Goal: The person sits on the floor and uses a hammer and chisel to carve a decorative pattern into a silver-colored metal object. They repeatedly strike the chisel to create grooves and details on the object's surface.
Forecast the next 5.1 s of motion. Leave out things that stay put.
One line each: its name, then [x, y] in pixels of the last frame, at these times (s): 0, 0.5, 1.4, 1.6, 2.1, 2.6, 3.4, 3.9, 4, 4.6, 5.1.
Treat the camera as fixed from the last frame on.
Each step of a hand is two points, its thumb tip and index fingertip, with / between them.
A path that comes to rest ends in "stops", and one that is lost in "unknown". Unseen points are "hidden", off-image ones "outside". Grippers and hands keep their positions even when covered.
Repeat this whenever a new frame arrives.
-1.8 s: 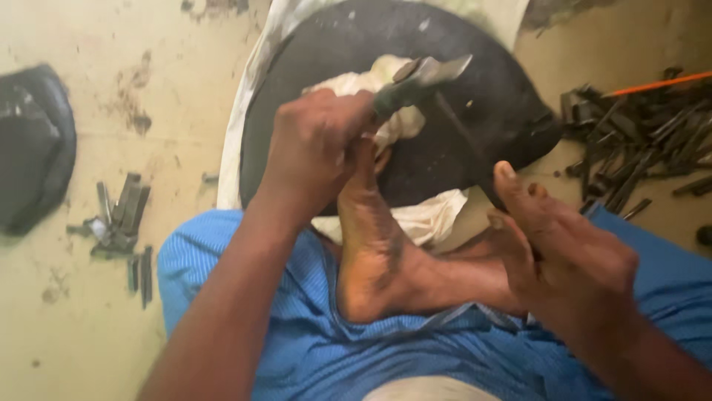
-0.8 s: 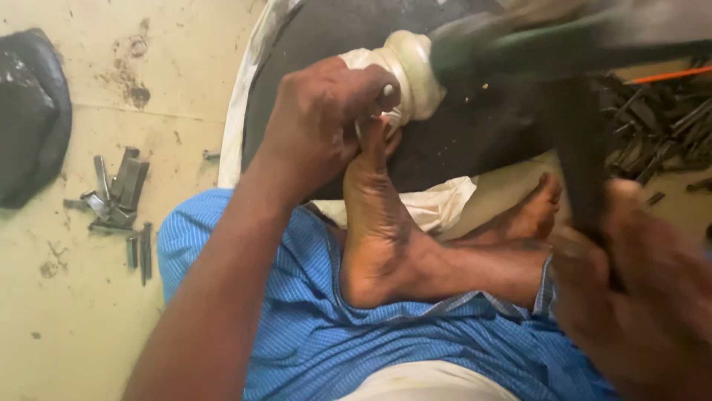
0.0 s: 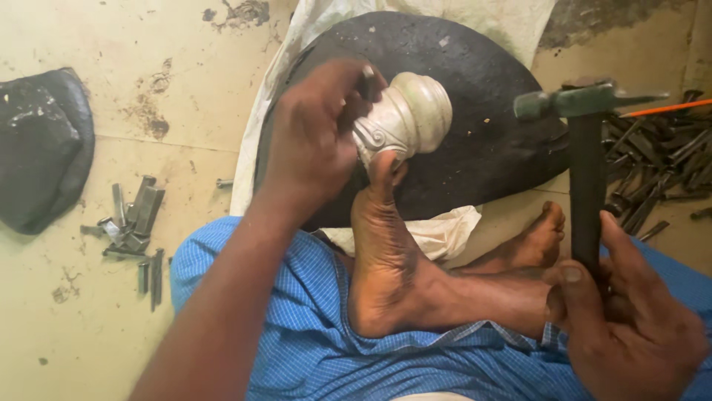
small hammer with dark handle: [587, 206] [537, 180] [535, 166] [541, 167] [621, 152] [559, 167] [519, 189] [496, 195] [584, 198] [532, 214] [588, 215]
shiny round steel chisel: [365, 84] [395, 94] [397, 98] [398, 98] [398, 107] [396, 114] [390, 125] [389, 130] [391, 131] [395, 134] [361, 123]
left hand: [352, 109]/[364, 81] [388, 121]/[395, 88] [389, 120]/[400, 86] [385, 124]/[397, 93] [388, 134]/[398, 99] [386, 131]/[390, 111] [381, 136]/[385, 122] [390, 149]/[384, 125] [387, 147]/[384, 127] [393, 153]/[390, 127] [358, 127]/[364, 108]
right hand: [575, 266]/[609, 219] [536, 245]/[559, 186] [547, 239]/[546, 214] [538, 243]/[540, 212] [547, 229]/[579, 164] [527, 249]/[532, 213] [518, 257]/[535, 213] [526, 270]/[538, 222] [533, 276]/[543, 226] [520, 261]/[532, 227] [570, 275]/[603, 230]

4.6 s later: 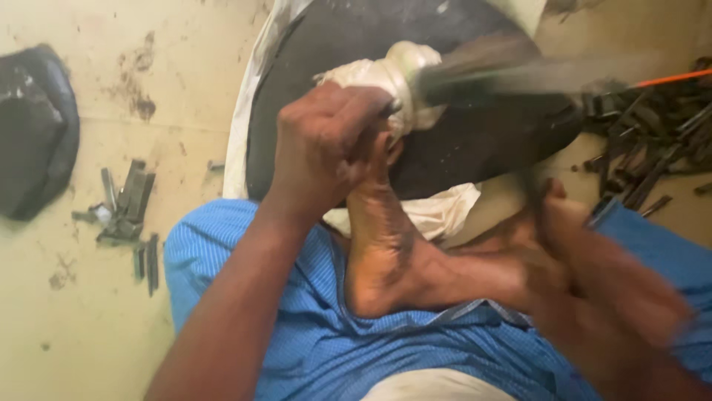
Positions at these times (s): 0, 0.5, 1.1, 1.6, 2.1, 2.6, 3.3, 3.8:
small hammer with dark handle: [532, 189] [591, 190] [596, 150] [643, 156] [576, 143] [496, 162] [600, 157] [524, 218]
shiny round steel chisel: [389, 108] [354, 97] [381, 93] [381, 90] [389, 93] [395, 93] [274, 80] [260, 109]
left hand: [388, 128]/[384, 101] [350, 102]/[355, 80] [389, 123]/[381, 82] [391, 116]/[384, 79] [389, 119]/[388, 91] [385, 114]/[393, 97] [298, 104]/[301, 82] [274, 105]/[271, 94]
right hand: [519, 239]/[531, 203] [570, 251]/[605, 205] [567, 229]/[618, 156] [565, 234]/[620, 183] [511, 212]/[533, 148] [527, 232]/[541, 186] [573, 210]/[602, 161] [523, 226]/[523, 194]

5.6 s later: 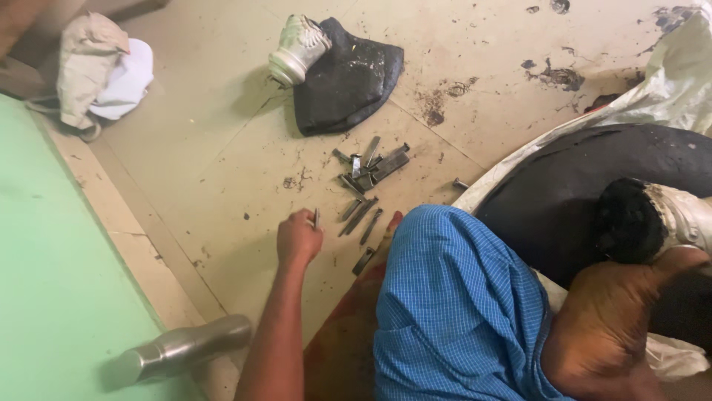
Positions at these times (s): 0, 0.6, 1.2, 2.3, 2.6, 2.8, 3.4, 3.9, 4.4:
shiny round steel chisel: [316, 218] [331, 230] stops
dark steel chisel with flared head: [358, 217] [373, 205] [392, 190] [678, 196] [684, 197] [689, 195] [689, 201] [689, 214] [683, 225]
left hand: [325, 219]/[317, 212] [373, 199]/[365, 208] [394, 195]/[389, 182] [677, 218]/[698, 199] [682, 214]/[706, 199] [684, 217]/[699, 204] [687, 218]/[701, 205] [682, 228]/[699, 211] [686, 247]/[700, 221]
right hand: [688, 359]/[689, 343] [694, 361]/[699, 347] outside outside outside outside outside outside outside

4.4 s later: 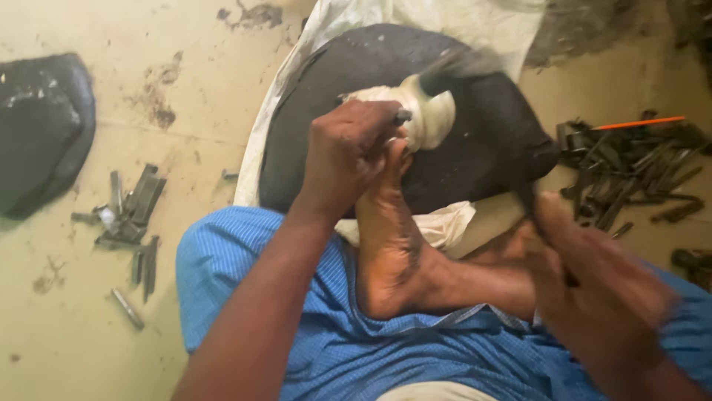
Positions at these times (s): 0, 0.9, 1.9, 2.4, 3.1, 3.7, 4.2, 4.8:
small hammer with dark handle: [521, 189] [551, 176] [612, 153] [555, 196] [530, 182] [570, 174] [484, 204] [523, 228]
dark steel chisel with flared head: [398, 117] [373, 97] [311, 76] [376, 74] [397, 83] [414, 96] [408, 110] [414, 132]
left hand: [406, 137]/[399, 109] [374, 108]/[382, 90] [351, 85]/[343, 80] [395, 88]/[385, 71] [395, 99]/[396, 76] [400, 126]/[407, 102] [396, 132]/[403, 115] [397, 140]/[414, 126]
right hand: [538, 251]/[555, 210] [564, 246]/[587, 209] [575, 231]/[611, 171] [545, 245]/[563, 201] [531, 239]/[554, 181] [539, 212]/[573, 154] [498, 251]/[514, 212] [502, 255]/[525, 231]

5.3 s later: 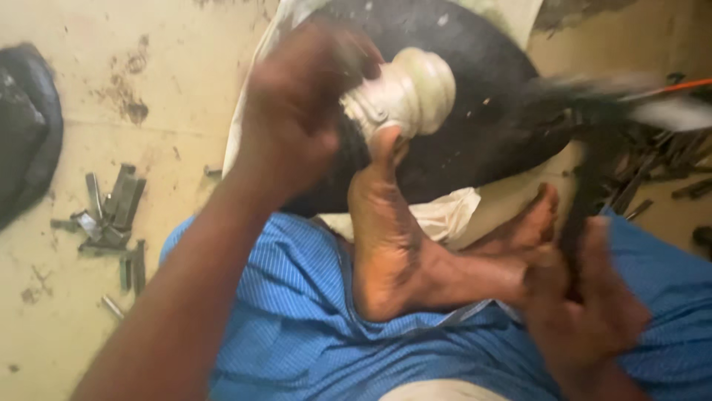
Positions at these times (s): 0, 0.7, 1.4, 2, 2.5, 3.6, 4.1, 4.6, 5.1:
small hammer with dark handle: [584, 200] [584, 171] [616, 144] [529, 212] [492, 215] hidden hidden hidden [505, 198]
dark steel chisel with flared head: [406, 95] [396, 59] [423, 64] [416, 99] [414, 115] [252, 108] [229, 131] [206, 155] [206, 155]
slim dark steel chisel: [139, 271] [139, 271] [139, 271] [139, 271] [139, 271] [139, 271] [139, 271] [141, 260] [142, 250]
left hand: [354, 93]/[370, 73] [394, 82]/[385, 63] [399, 96]/[407, 72] [390, 130]/[403, 109] [395, 139]/[412, 119] [273, 95]/[259, 88] [244, 107]/[227, 99] [144, 223]/[144, 227] [156, 235]/[146, 232]
right hand: [544, 241]/[583, 207] [561, 239]/[594, 190] [572, 201]/[600, 138] [527, 251]/[563, 219] [501, 254]/[523, 223] unknown

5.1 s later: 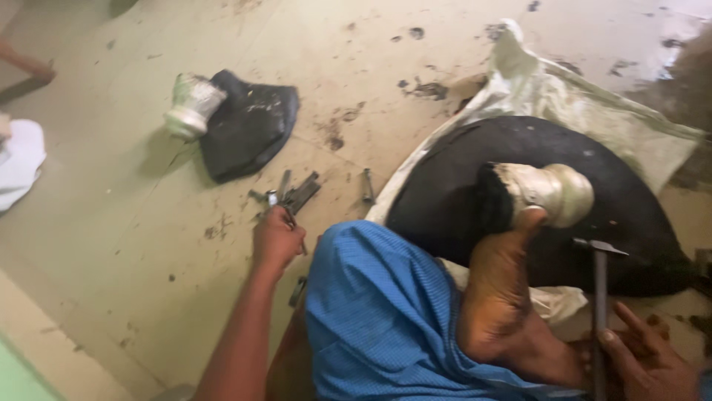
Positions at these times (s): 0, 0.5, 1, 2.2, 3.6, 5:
small hammer with dark handle: [601, 323] [585, 330] [666, 330] [647, 242] [657, 318] [586, 327]
slim dark steel chisel: [296, 232] [419, 202] [511, 162] [559, 170] [575, 137] [397, 166]
left hand: [302, 227]/[296, 222] [414, 205]/[408, 187] [510, 188]/[509, 177] [538, 181]/[543, 169] [532, 150]/[578, 148] [410, 159]/[400, 155]
right hand: [603, 329]/[620, 305] [588, 337]/[584, 326] [655, 374]/[671, 340] [669, 303]/[694, 255] [649, 353]/[665, 312] [585, 290]/[562, 286]

